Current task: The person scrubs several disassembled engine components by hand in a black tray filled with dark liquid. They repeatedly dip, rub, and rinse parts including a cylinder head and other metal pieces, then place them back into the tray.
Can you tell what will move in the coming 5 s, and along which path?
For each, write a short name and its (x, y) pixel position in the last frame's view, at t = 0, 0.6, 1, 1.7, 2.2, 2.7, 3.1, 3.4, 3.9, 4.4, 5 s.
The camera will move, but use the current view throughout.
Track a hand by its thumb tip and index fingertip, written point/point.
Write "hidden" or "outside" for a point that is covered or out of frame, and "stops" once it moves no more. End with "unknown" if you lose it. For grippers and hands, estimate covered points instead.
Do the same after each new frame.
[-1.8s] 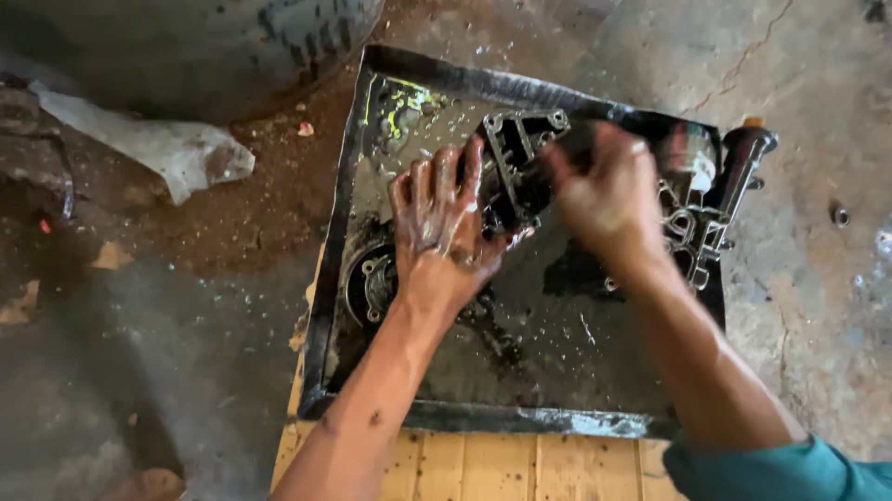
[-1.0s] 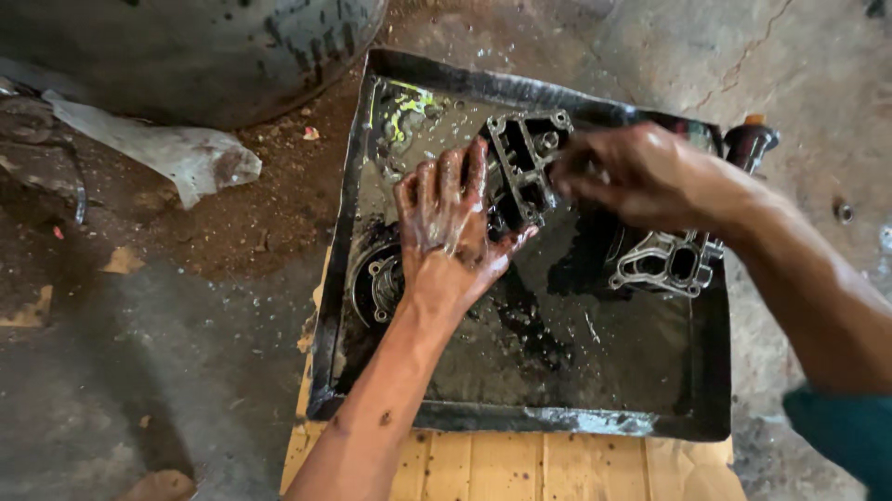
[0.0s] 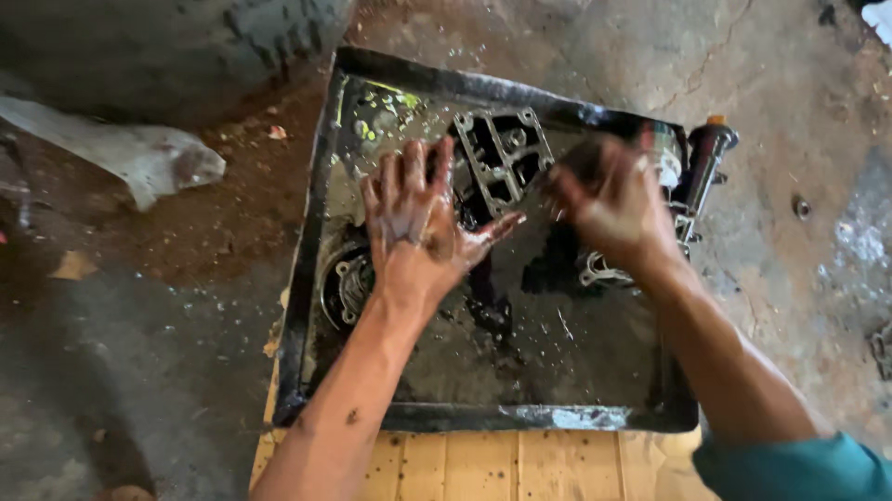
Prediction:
flat black scraper: (580, 159) (590, 143) (591, 169) (585, 169) (565, 170) (557, 170) (559, 171) (568, 162) (583, 139) (555, 120) (595, 124)
right hand: (557, 173)/(564, 171) (568, 159)/(573, 150) (569, 174)/(573, 174) (557, 177)/(564, 178) (553, 169)/(568, 155) (547, 169)/(565, 145) (549, 176)/(580, 144) (549, 168)/(578, 135) (556, 159)/(564, 146) (543, 152)/(549, 160) (575, 151)/(573, 149)

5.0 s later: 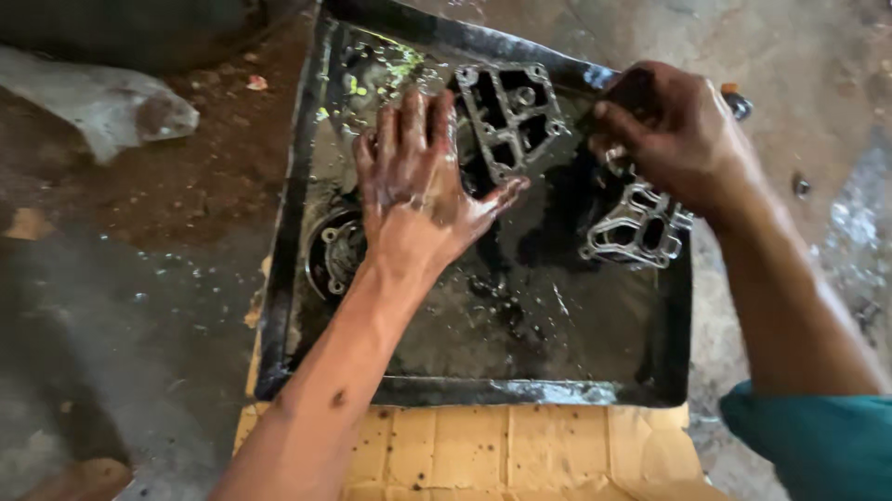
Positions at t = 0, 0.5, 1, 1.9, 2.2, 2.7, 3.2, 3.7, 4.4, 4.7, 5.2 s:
metal engine housing with dark red oil filter: (482, 125) (487, 132) (488, 126) (495, 137) (506, 123) (507, 130) (504, 129) (504, 130) (496, 130) (498, 123) (492, 122)
flat black scraper: (622, 95) hidden hidden (616, 107) (594, 100) (590, 98) (587, 105) (586, 116) (571, 127) (580, 103) (554, 129)
left hand: (522, 188)/(438, 91) (547, 181)/(450, 78) (546, 174)/(449, 73) (552, 204)/(474, 63) (568, 189)/(482, 49) (568, 190)/(489, 54) (571, 190)/(481, 59) (566, 186)/(479, 53) (565, 186)/(469, 56) stops
right hand: (598, 125)/(594, 123) (595, 165)/(572, 125) (583, 150)/(561, 110) (607, 129)/(598, 123) (583, 120)/(590, 98) (589, 117)/(595, 105) (583, 128)/(586, 106) (582, 134)/(577, 103) (569, 139)/(572, 112) (566, 138)/(568, 125) (560, 159)/(557, 145)

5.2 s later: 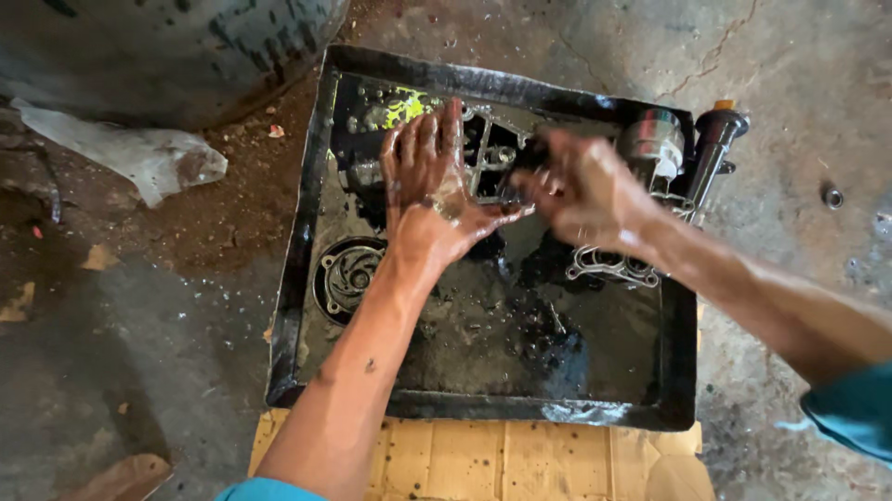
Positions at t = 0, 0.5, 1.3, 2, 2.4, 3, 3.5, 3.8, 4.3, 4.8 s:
metal engine housing with dark red oil filter: (470, 156) (473, 157) (476, 158) (476, 153) (480, 157) (477, 143) (479, 140) (484, 140) (484, 141) (490, 136)
flat black scraper: (531, 159) (538, 160) (550, 170) (562, 145) (557, 146) (568, 127) (548, 124) (544, 116) (584, 100) (552, 120)
left hand: (539, 210)/(447, 95) (537, 212)/(450, 96) (533, 216)/(446, 96) (537, 216)/(449, 96) (537, 217)/(451, 97) (523, 210)/(474, 89) (520, 208)/(476, 86) (522, 209)/(479, 89) (518, 209)/(505, 100) (531, 216)/(506, 97)
right hand: (535, 187)/(537, 173) (533, 176)/(553, 169) (536, 177)/(549, 154) (547, 168)/(562, 159) (556, 149)/(562, 132) (552, 146)/(559, 137) (539, 147)/(551, 136) (540, 146)/(539, 120) (565, 138)/(569, 130) (540, 140)/(543, 125)

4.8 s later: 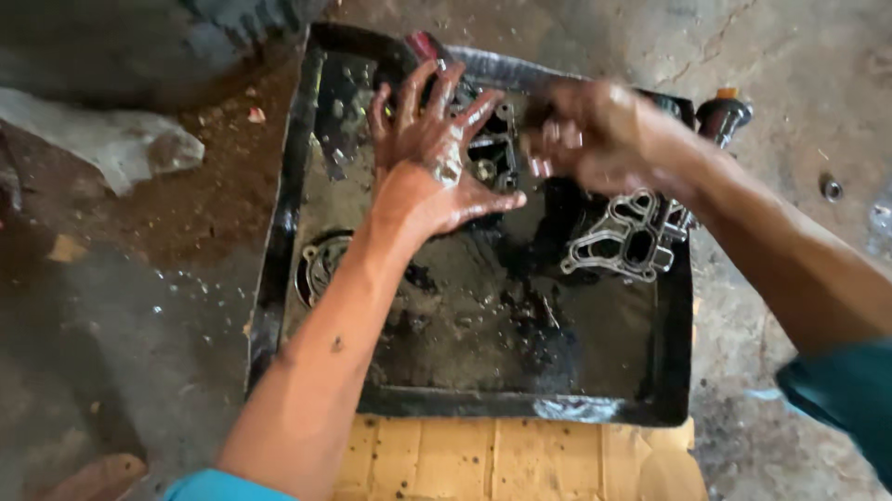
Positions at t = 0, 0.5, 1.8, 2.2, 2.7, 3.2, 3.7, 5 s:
metal engine housing with dark red oil filter: (471, 132) (475, 136) (470, 132) (473, 142) (468, 133) (473, 138) (487, 124) (479, 117)
flat black scraper: (535, 114) (537, 126) (533, 110) (538, 133) (524, 140) (535, 154) (575, 90) (537, 50)
left hand: (515, 215)/(486, 90) (517, 215)/(489, 92) (514, 217)/(478, 90) (515, 216)/(477, 85) (516, 216)/(477, 89) (507, 216)/(477, 92) (546, 190)/(466, 76) (530, 186)/(444, 71)
right hand: (522, 136)/(526, 120) (532, 134)/(545, 138) (529, 154)/(521, 126) (538, 176)/(536, 138) (525, 170)/(528, 157) (525, 170)/(525, 158) (551, 110)/(561, 99) (519, 95)/(520, 87)

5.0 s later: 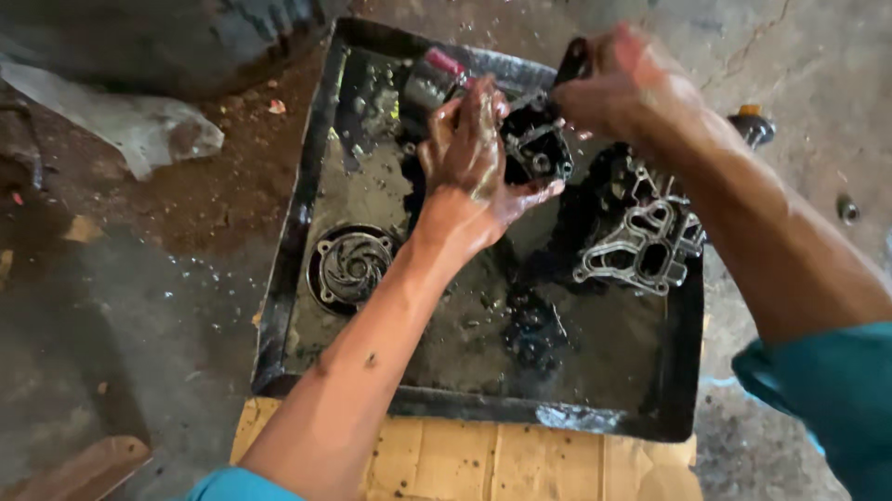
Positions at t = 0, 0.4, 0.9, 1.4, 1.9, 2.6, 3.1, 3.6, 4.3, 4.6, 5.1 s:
metal engine housing with dark red oil filter: (507, 128) (500, 135) (496, 136) (492, 136) (491, 144) (482, 133) (487, 132) (476, 128) (469, 134) (452, 133) (460, 137)
flat black scraper: (570, 67) (553, 80) (543, 98) (539, 110) (547, 136) (509, 139) (565, 68) (514, 88) (512, 94) (482, 113) (500, 105)
left hand: (552, 199)/(479, 80) (552, 203)/(479, 81) (550, 204)/(473, 80) (549, 206)/(464, 83) (555, 214)/(469, 86) (550, 198)/(452, 94) (551, 214)/(446, 104) (552, 213)/(441, 101) (547, 214)/(430, 105) (540, 216)/(418, 110) (545, 213)/(425, 100)
right hand: (549, 109)/(548, 101) (550, 108)/(562, 113) (531, 120)/(545, 126) (538, 129)/(548, 127) (535, 134)/(547, 135) (508, 134)/(519, 128) (549, 83)/(552, 100) (514, 96)/(521, 111) (492, 104)/(501, 115) (482, 111)/(492, 121) (499, 96)/(513, 94)

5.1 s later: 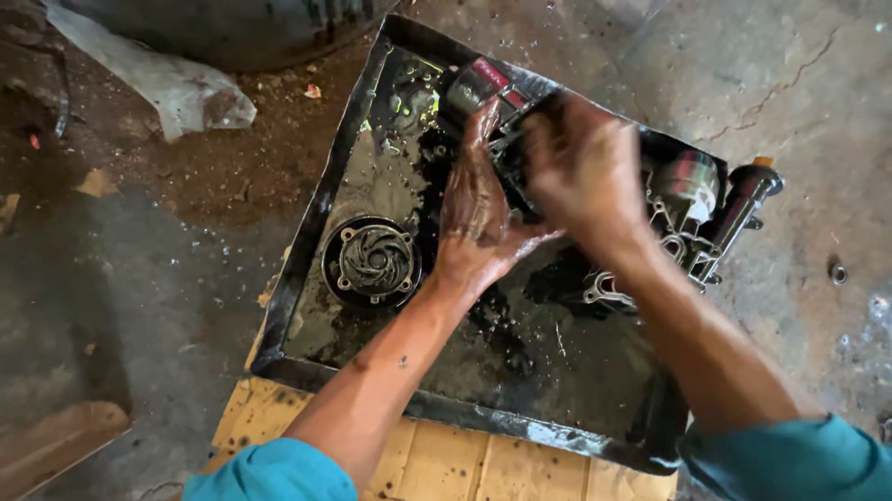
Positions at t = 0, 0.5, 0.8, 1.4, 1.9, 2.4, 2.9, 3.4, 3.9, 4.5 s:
flat black scraper: (546, 114) (621, 114) (606, 127) (607, 148) (603, 151) (606, 168) (581, 223) (576, 217) (599, 138) (591, 141)
left hand: (578, 222)/(479, 99) (520, 234)/(513, 90) (539, 225)/(521, 97) (537, 228)/(519, 102) (556, 226)/(520, 99) (551, 230)/(526, 107) (548, 230)/(525, 104) (551, 232)/(518, 105) (563, 233)/(524, 91) (561, 226)/(520, 92)
right hand: (548, 105)/(559, 105) (615, 132)/(606, 123) (596, 143)/(581, 134) (587, 157)/(578, 142) (593, 164)/(588, 149) (591, 174)/(584, 158) (578, 220)/(573, 207) (580, 211)/(572, 192) (590, 153)/(594, 156) (583, 122)/(591, 136)

